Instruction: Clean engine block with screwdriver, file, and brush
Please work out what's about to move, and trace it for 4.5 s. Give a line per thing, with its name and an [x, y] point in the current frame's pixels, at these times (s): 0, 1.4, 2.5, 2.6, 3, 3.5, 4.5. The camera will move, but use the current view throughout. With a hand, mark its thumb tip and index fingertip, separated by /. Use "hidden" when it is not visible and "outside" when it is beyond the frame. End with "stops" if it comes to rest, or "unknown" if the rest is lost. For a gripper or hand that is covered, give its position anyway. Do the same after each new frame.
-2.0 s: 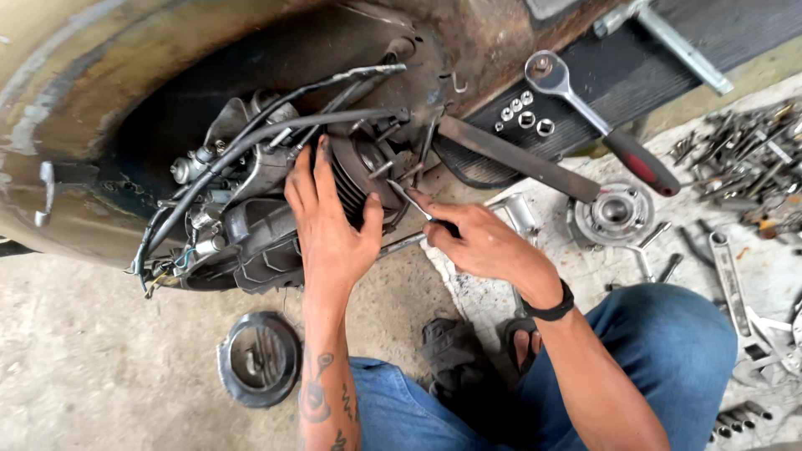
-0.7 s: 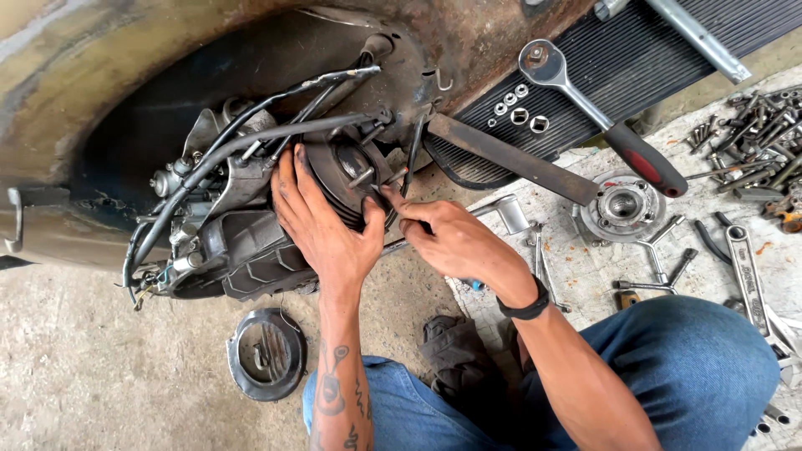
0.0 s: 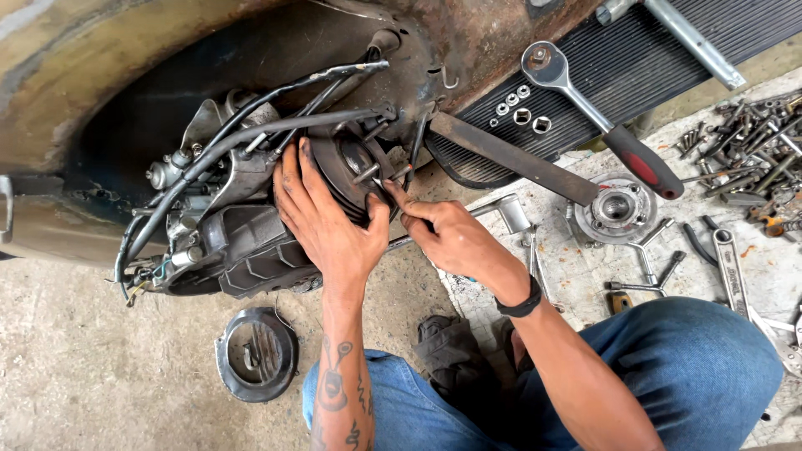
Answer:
blue-handled flathead screwdriver: [426, 229] [428, 209] [417, 219] [422, 217] [418, 225] [420, 226] [445, 258]
left hand: [373, 206]/[305, 145] [373, 202]/[303, 145] [373, 204]/[302, 146] [372, 203]/[301, 145] [372, 203]/[304, 145] [373, 203]/[304, 146] [362, 214]/[301, 171]
right hand: [408, 220]/[401, 202] [414, 208]/[402, 192] [399, 208]/[382, 195] [394, 201]/[386, 184] [392, 209]/[380, 192] [404, 211]/[384, 184] [422, 253]/[415, 236]

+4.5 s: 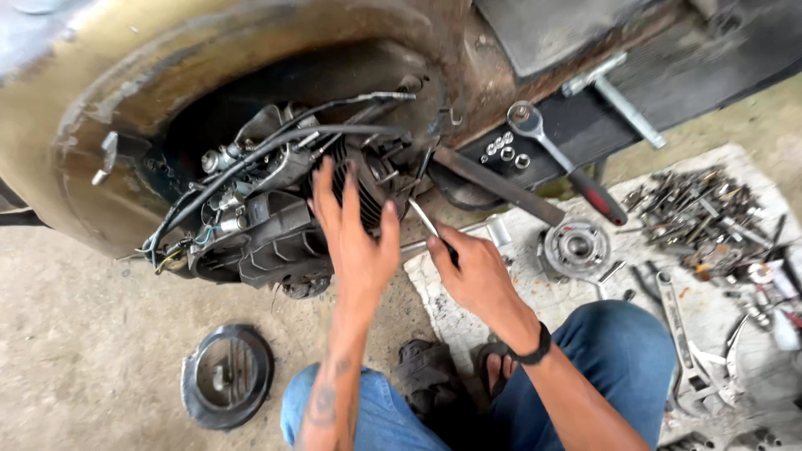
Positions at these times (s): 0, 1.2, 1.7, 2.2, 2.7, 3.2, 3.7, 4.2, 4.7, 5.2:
blue-handled flathead screwdriver: [449, 249] [438, 250] [474, 238] [425, 232] [428, 228] [429, 223] [422, 221] [420, 221] [420, 226] [432, 236]
left hand: [390, 199]/[350, 158] [385, 176]/[342, 143] [371, 168]/[343, 138] [388, 210]/[369, 167] [394, 209]/[379, 164] [395, 203]/[376, 164] [392, 208]/[379, 165] [391, 202]/[378, 164] [392, 205]/[378, 166] [390, 201]/[378, 174]
right hand: [431, 242]/[424, 232] [433, 241]/[430, 223] [467, 240]/[467, 214] [409, 218]/[397, 193] [416, 206]/[402, 195] [412, 206]/[395, 184] [413, 212]/[394, 193] [413, 210]/[391, 193] [411, 212]/[392, 187] [421, 218]/[412, 222]

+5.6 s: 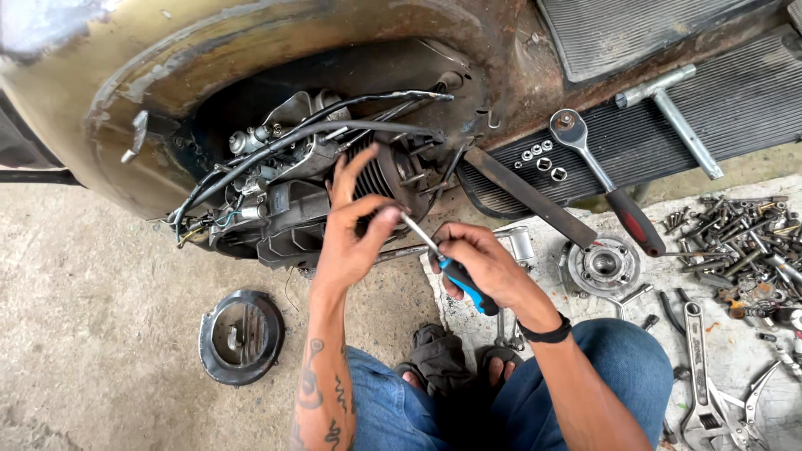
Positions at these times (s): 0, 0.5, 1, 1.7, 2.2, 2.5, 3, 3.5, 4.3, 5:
blue-handled flathead screwdriver: [445, 261] [442, 272] [460, 287] [445, 250] [447, 246] [453, 247] [437, 240] [445, 234] [440, 238] [440, 239]
left hand: [392, 206]/[405, 216] [404, 221]/[395, 230] [427, 227]/[410, 224] [385, 188]/[392, 163] [398, 184]/[400, 174] [395, 178]/[407, 166] [385, 177]/[404, 151] [386, 179]/[402, 174] [386, 182]/[410, 152] [387, 183]/[410, 155]
right hand: [440, 243]/[435, 252] [426, 263]/[424, 266] [439, 269]/[415, 253] [437, 233]/[438, 206] [439, 218]/[434, 200] [443, 217]/[443, 199] [420, 213]/[414, 189] [427, 208]/[418, 194] [424, 209]/[412, 192] [423, 211]/[413, 189]

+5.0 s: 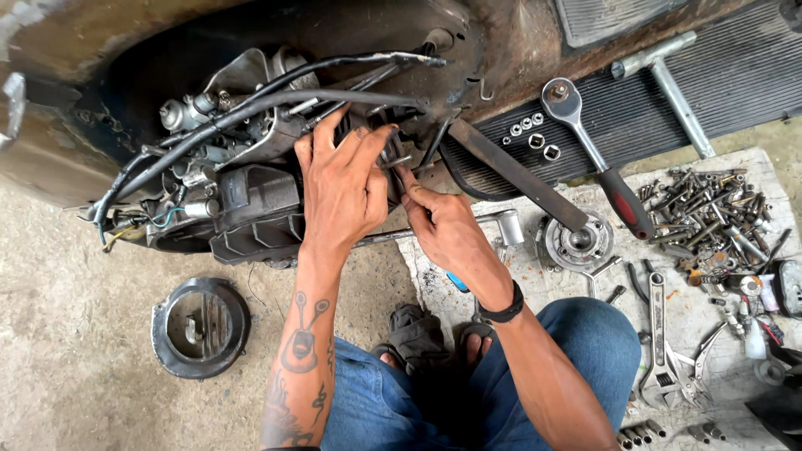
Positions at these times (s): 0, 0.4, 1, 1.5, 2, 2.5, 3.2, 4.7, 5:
blue-handled flathead screwdriver: [426, 225] [425, 216] [442, 197] [447, 201] [448, 189] [448, 184] [445, 179] [439, 201] [443, 199]
left hand: [368, 166]/[395, 130] [366, 164]/[396, 131] [367, 161]/[388, 112] [369, 162]/[390, 114] [368, 160]/[387, 109] [368, 165]/[385, 114] [365, 157]/[377, 104] [370, 155]/[380, 106] [367, 154]/[387, 105]
right hand: [407, 194]/[394, 168] [407, 190]/[390, 172] [420, 172]/[406, 179] [428, 187]/[424, 208] [422, 171]/[406, 166] [418, 167]/[403, 157] [418, 158]/[403, 164] [419, 176]/[404, 160] [419, 174]/[411, 192]

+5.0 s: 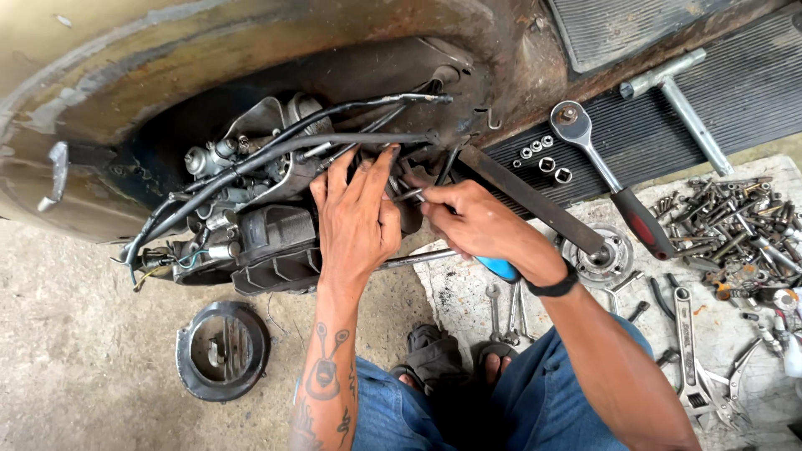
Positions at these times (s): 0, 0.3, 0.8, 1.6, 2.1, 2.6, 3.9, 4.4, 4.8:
blue-handled flathead screwdriver: [454, 229] [453, 228] [449, 222] [452, 199] [449, 199] [451, 190] [459, 189] stops
right hand: [429, 206]/[422, 224] [435, 206]/[418, 218] [433, 204]/[409, 205] [421, 179]/[409, 200] [426, 178]/[405, 186] [423, 172]/[399, 174] [430, 182]/[402, 161] stops

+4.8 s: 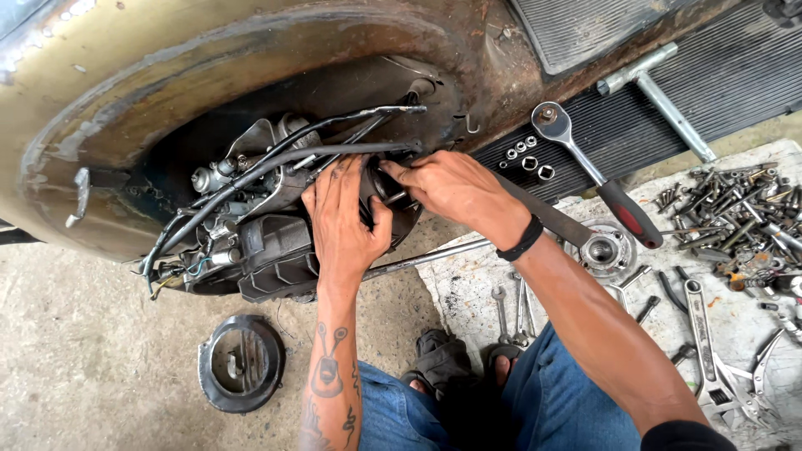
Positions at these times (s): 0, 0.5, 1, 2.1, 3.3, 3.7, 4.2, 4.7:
blue-handled flathead screwdriver: [439, 192] [461, 202] [466, 245] [443, 254] [437, 209] [438, 204] stops
left hand: [374, 200]/[366, 157] [370, 203]/[378, 176] [360, 224]/[379, 235] [390, 217]/[373, 169] [393, 213]/[344, 167] stops
right hand: [412, 189]/[385, 173] [435, 196]/[416, 183] [428, 244]/[410, 237] [416, 216]/[406, 212] [406, 190]/[391, 180] [409, 183]/[392, 184] [411, 186]/[411, 205] [400, 187]/[384, 192]

